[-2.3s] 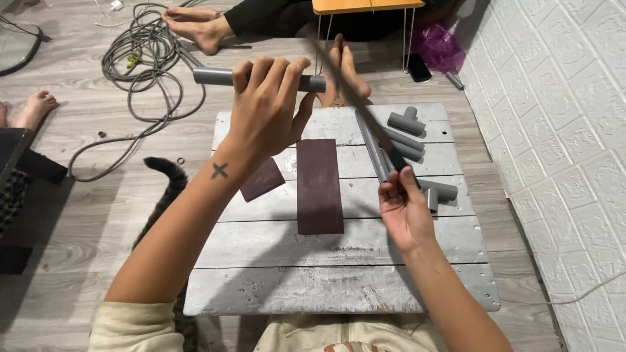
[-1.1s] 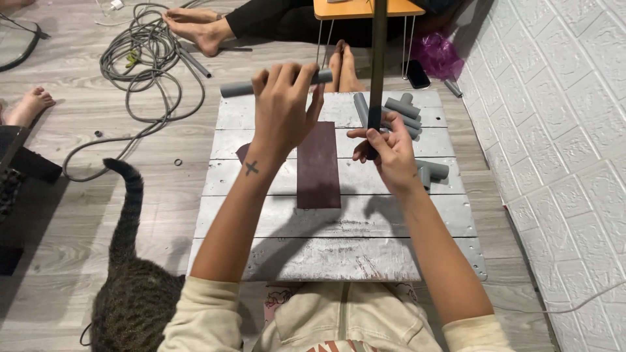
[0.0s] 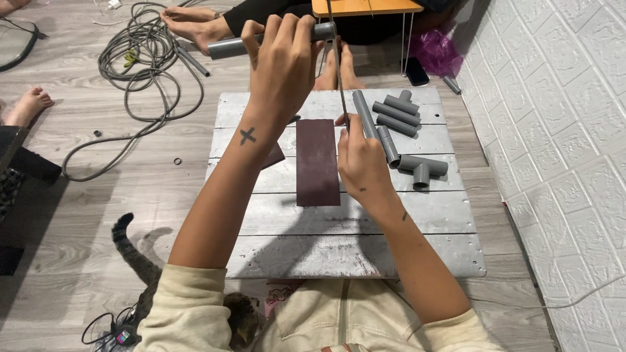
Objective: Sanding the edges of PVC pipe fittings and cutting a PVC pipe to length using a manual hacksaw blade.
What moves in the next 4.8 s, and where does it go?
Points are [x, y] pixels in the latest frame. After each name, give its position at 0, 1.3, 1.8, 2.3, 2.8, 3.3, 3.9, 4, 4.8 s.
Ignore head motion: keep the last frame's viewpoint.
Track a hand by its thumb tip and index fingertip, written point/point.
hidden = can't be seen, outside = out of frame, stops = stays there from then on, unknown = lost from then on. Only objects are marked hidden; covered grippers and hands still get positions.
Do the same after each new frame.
gray straight PVC pipe: [272, 40] [256, 203] [217, 191] [228, 189] [269, 126] [281, 124] [306, 135] [313, 136] [323, 150]
hacksaw blade: [338, 64] [423, 154] [385, 292] [365, 229] [333, 125] [342, 129] [342, 137] [349, 151] [359, 162]
left hand: [322, 33]/[309, 20] [284, 207]/[287, 197] [249, 186]/[243, 175] [259, 186]/[257, 174] [306, 126]/[305, 110] [313, 123]/[302, 113] [330, 138]/[326, 130] [335, 141]/[332, 133] [347, 150]/[342, 142]
right hand: [346, 135]/[339, 124] [413, 217]/[404, 205] [447, 281]/[434, 278] [475, 268]/[468, 253] [348, 189]/[342, 184] [350, 200]/[350, 191] [353, 197]/[357, 193] [356, 205]/[360, 203] [369, 208]/[373, 213]

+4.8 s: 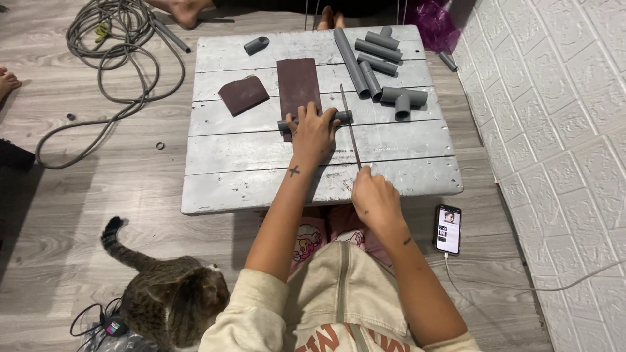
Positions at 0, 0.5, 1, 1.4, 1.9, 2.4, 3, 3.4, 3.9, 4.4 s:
gray straight PVC pipe: [315, 121] [317, 121] [318, 120] [318, 120] [317, 120] [318, 120] [330, 128] [354, 168] [333, 147] [323, 145]
hacksaw blade: [351, 130] [355, 137] [353, 125] [348, 102] [349, 101] [347, 103] [390, 107] [425, 101] [391, 123] [381, 140]
left hand: [339, 121]/[334, 114] [341, 121]/[336, 113] [342, 120]/[337, 112] [342, 119]/[338, 112] [342, 119]/[337, 112] [342, 119]/[337, 111] [351, 134]/[347, 125] [375, 178]/[375, 162] [341, 150]/[333, 122] [318, 157]/[333, 136]
right hand: [361, 176]/[366, 183] [369, 184]/[373, 191] [367, 174]/[371, 181] [360, 145]/[365, 152] [359, 148]/[363, 157] [358, 149]/[363, 157] [385, 165]/[374, 178] [383, 177]/[404, 187] [365, 193]/[376, 200] [387, 196]/[375, 207]

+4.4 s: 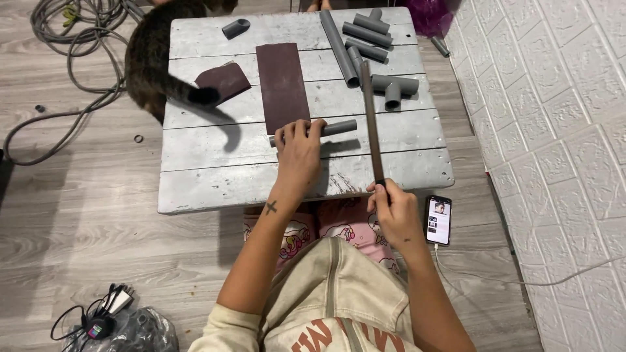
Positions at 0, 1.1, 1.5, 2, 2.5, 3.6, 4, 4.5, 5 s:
hacksaw blade: [373, 127] [356, 143] [355, 146] [349, 123] [351, 132] [356, 145] [357, 150] [350, 127] [347, 120]
left hand: [308, 146]/[323, 123] [346, 142]/[343, 130] [346, 138]/[342, 131] stops
right hand: [379, 185]/[367, 196] [366, 196]/[370, 206] [366, 198]/[371, 209] [363, 170]/[366, 182] [368, 178]/[368, 190] [370, 199]/[376, 208] [371, 203]/[377, 216] [365, 177]/[367, 187] [361, 168]/[364, 177]

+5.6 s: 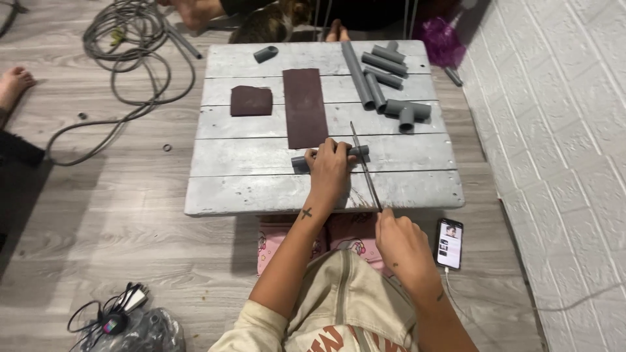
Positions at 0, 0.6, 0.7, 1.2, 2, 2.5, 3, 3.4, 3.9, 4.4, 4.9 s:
gray straight PVC pipe: [331, 157] [293, 137] [288, 135] [291, 140] [298, 143] [294, 139] [299, 143] [305, 149] [298, 143] [307, 147] [295, 141]
hacksaw blade: [366, 168] [343, 164] [346, 169] [343, 169] [342, 167] [342, 171] [341, 164] [341, 154] [337, 161] [343, 149] [339, 156]
left hand: [355, 158]/[347, 149] [318, 134]/[313, 123] [315, 132]/[308, 121] [318, 137]/[312, 126] [326, 140]/[313, 131] [321, 136]/[308, 128] [324, 141]/[313, 131] [333, 148]/[321, 138] [324, 140]/[311, 131] [335, 145]/[323, 135] [322, 138]/[312, 130]
right hand: [383, 216]/[388, 230] [364, 221]/[370, 218] [367, 224]/[372, 234] [358, 219]/[365, 216] [357, 218]/[363, 217] [358, 223]/[363, 226] [355, 216]/[362, 222] [354, 208]/[358, 211] [352, 215]/[357, 219] [355, 204]/[358, 211] [353, 204]/[356, 210]

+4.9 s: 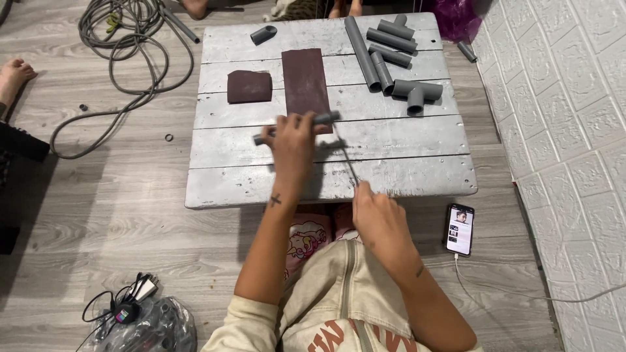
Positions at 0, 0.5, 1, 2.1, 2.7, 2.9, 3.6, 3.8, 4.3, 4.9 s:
gray straight PVC pipe: [296, 127] [189, 191] [193, 207] [284, 144] [305, 113] [297, 114] [300, 122] [288, 114] [282, 111] [265, 107]
hacksaw blade: [342, 143] [445, 138] [462, 164] [373, 117] [323, 69] [322, 65] [315, 91] [314, 98] [307, 102] [303, 109]
low white plank table: [326, 103] [328, 105] [331, 123] [337, 141] stops
left hand: [324, 124]/[313, 115] [208, 173]/[202, 182] [209, 186]/[203, 196] [308, 137]/[296, 134] [322, 110]/[315, 99] [316, 107]/[308, 97] [314, 119]/[305, 110] [304, 112]/[296, 104] [298, 109]/[289, 101] [282, 103]/[271, 96]
right hand: [357, 192]/[360, 198] [453, 187]/[445, 200] [471, 222]/[461, 232] [438, 143]/[427, 142] [372, 108]/[370, 106] [352, 124]/[360, 128] [342, 143]/[350, 143] [342, 147]/[348, 148] [338, 150]/[346, 153] [338, 153]/[346, 159]

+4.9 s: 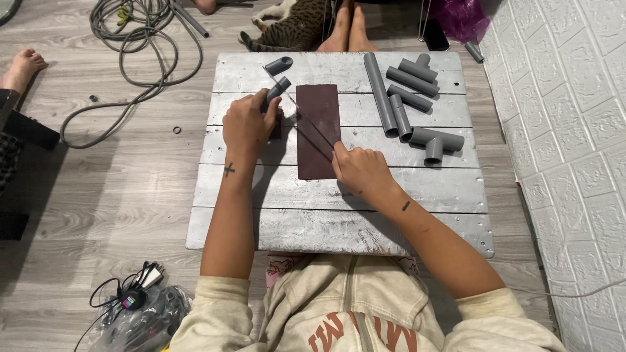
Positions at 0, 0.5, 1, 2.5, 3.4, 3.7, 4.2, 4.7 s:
gray straight PVC pipe: [261, 106] [269, 108] [278, 111] [266, 106] [273, 110] [291, 115] [280, 108] [303, 119]
hacksaw blade: [300, 109] [304, 109] [306, 103] [300, 104] [303, 100] [310, 103] [306, 97] [345, 71]
left hand: [278, 102]/[267, 94] [287, 103]/[277, 96] [298, 109]/[286, 100] [283, 104]/[273, 94] [291, 104]/[284, 95] [307, 113]/[300, 100] [297, 107]/[287, 95] [318, 119]/[314, 105]
right hand: [337, 154]/[345, 160] [338, 152]/[345, 158] [338, 154]/[347, 158] [339, 149]/[347, 155] [336, 148]/[343, 153] [336, 148]/[345, 152] [340, 145]/[350, 149] [363, 144]/[371, 149]

